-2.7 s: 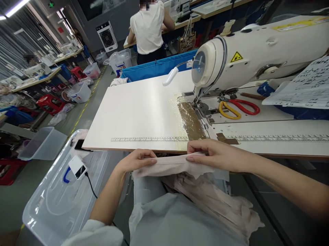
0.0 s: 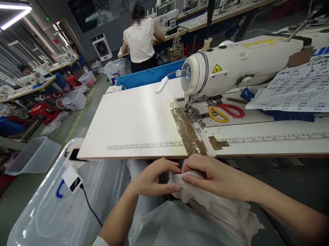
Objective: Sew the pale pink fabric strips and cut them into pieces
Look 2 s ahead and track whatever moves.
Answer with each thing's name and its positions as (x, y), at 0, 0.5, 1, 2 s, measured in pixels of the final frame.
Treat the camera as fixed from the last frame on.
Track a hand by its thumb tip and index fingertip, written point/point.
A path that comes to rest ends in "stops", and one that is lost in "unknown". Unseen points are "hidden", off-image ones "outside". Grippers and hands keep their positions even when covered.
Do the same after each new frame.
pale pink fabric strip: (184, 187) (186, 181) (187, 177) (186, 172)
left hand: (180, 187)/(181, 175) (176, 174)/(170, 179) (174, 173)/(166, 179) (174, 170)/(165, 173)
right hand: (182, 175)/(191, 182) (201, 177)/(198, 171) (212, 172)/(214, 169) (208, 160)/(211, 161)

